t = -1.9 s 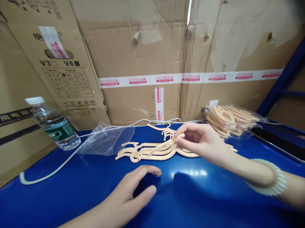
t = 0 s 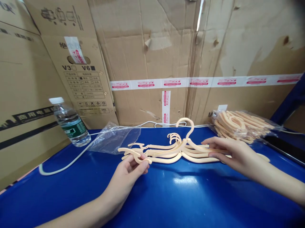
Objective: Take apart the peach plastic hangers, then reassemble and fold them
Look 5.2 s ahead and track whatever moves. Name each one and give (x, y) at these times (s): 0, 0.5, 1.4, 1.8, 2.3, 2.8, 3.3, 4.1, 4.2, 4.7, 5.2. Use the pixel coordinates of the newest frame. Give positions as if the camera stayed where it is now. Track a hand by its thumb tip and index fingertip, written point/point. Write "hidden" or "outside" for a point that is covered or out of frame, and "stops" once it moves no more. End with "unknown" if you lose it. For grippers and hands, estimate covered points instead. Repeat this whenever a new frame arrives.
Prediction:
peach folding plastic hanger: (185, 142) (192, 149) (189, 162) (182, 156) (185, 146) (181, 160) (179, 155) (175, 146) stops
left hand: (151, 159)/(146, 162) (148, 158)/(144, 164) (149, 163)/(142, 167) (147, 159)/(136, 162) (162, 200)/(163, 195) (163, 215)/(172, 191) (161, 200)/(164, 168) (166, 202)/(163, 207) (168, 208)/(160, 212) (169, 211)/(159, 212) (171, 207)/(159, 216)
right hand: (209, 151)/(205, 148) (210, 158)/(209, 156) (209, 165)/(208, 164) (205, 170)/(203, 170) (206, 162)/(207, 162) (206, 168)/(207, 172) (195, 166)/(187, 148) (174, 196)/(173, 201) (172, 211)/(171, 214) (172, 219)/(169, 226) (183, 218)/(179, 227)

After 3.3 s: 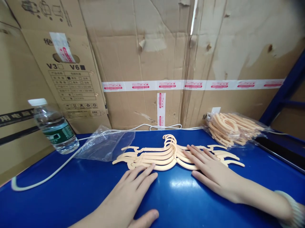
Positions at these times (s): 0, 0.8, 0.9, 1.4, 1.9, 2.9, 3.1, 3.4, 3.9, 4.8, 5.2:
peach folding plastic hanger: (175, 160) (171, 150) (171, 150) (171, 150) (171, 150) (171, 150) (171, 150) (171, 149) (176, 144) (189, 137) (188, 137)
left hand: (157, 213)/(160, 175) (161, 216)/(159, 221) (164, 224)/(155, 227) (165, 227)/outside (167, 222)/outside (167, 218)/(155, 225) (158, 209)/(152, 214) (157, 204)/(154, 207) (148, 192)/(160, 195) (145, 177)/(147, 186) (144, 174)/(146, 183)
right hand: (191, 171)/(183, 152) (170, 209)/(169, 215) (168, 227)/outside outside outside (183, 194)/(180, 202) (196, 154)/(189, 150) (199, 154)/(197, 154) (207, 155)/(212, 161) (220, 154)/(225, 161) (217, 160)/(223, 162)

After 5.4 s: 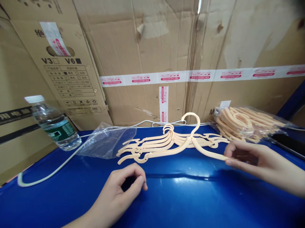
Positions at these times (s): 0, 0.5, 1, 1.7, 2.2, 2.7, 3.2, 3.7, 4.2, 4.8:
peach folding plastic hanger: (191, 138) (193, 135) (173, 155) (174, 157) (172, 152) (183, 196) (175, 203) (181, 196) stops
left hand: (143, 176)/(143, 190) (139, 163)/(146, 167) (149, 183)/(148, 153) (149, 176)/(152, 166) (148, 175)/(150, 165) (153, 172)/(147, 158) (160, 188)/(148, 194) (169, 219)/(175, 185) (164, 227)/(175, 179) (162, 216)/(173, 198)
right hand: (224, 162)/(231, 165) (223, 158)/(228, 163) (212, 174)/(218, 180) (237, 171)/(214, 163) (216, 168)/(206, 154) (212, 166)/(202, 154) outside/(190, 200) outside/(188, 188) (208, 225)/(183, 184) (203, 208)/(183, 194)

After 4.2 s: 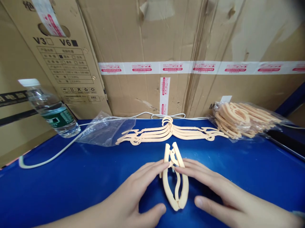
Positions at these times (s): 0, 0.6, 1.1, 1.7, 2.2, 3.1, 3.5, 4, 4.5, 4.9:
peach folding plastic hanger: (175, 177) (174, 179) (167, 172) (164, 169) stops
peach folding plastic hanger: (172, 134) (172, 134) (172, 134) (172, 134) (172, 134) (172, 134) (172, 134) (176, 136) (186, 121) (174, 135)
left hand: (159, 206)/(171, 165) (157, 197)/(168, 182) (155, 188)/(163, 174) (150, 184)/(162, 170) (148, 181)/(162, 167) (145, 174)/(155, 167) (144, 170)/(151, 165) (143, 171)/(151, 165) (142, 163)/(143, 144) (144, 168)/(135, 138)
right hand: (198, 205)/(178, 170) (195, 190)/(178, 178) (195, 193)/(174, 170) (193, 206)/(175, 170) (195, 207)/(176, 170) (199, 187)/(183, 160) (206, 153)/(199, 135) (207, 150)/(202, 151) (213, 141)/(213, 141) (210, 155)/(203, 149)

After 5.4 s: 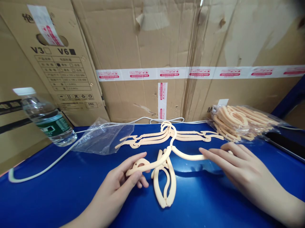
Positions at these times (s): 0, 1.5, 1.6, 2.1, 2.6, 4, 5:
peach folding plastic hanger: (171, 148) (177, 168) (179, 177) (165, 204) (177, 205) (183, 199) (188, 178)
left hand: (142, 166)/(146, 154) (144, 165)/(145, 153) (145, 166)/(146, 153) (153, 174)/(148, 176) (160, 195)/(163, 190) (162, 216)/(174, 177) (156, 220)/(185, 212)
right hand: (219, 163)/(199, 151) (210, 154)/(202, 148) (208, 153)/(201, 141) (206, 213)/(185, 198) (205, 212)/(183, 191) outside/(186, 189) (202, 205)/(182, 171)

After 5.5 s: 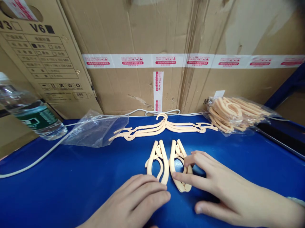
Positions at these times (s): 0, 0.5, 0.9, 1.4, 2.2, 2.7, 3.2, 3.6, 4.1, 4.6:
left hand: (158, 224)/(173, 199) (153, 225)/(167, 196) (152, 220)/(166, 195) (140, 195)/(151, 204) (134, 188)/(142, 201) (132, 189)/(141, 202) (131, 188)/(142, 203) (132, 188)/(142, 203) (132, 186)/(144, 200) (130, 186)/(143, 196)
right hand: (195, 210)/(171, 175) (195, 211)/(171, 169) (195, 211)/(171, 169) (196, 184)/(179, 164) (195, 182)/(180, 162) (196, 182)/(180, 162) (197, 180)/(180, 161) (196, 179)/(180, 160) (197, 177)/(180, 159) (196, 143)/(191, 127)

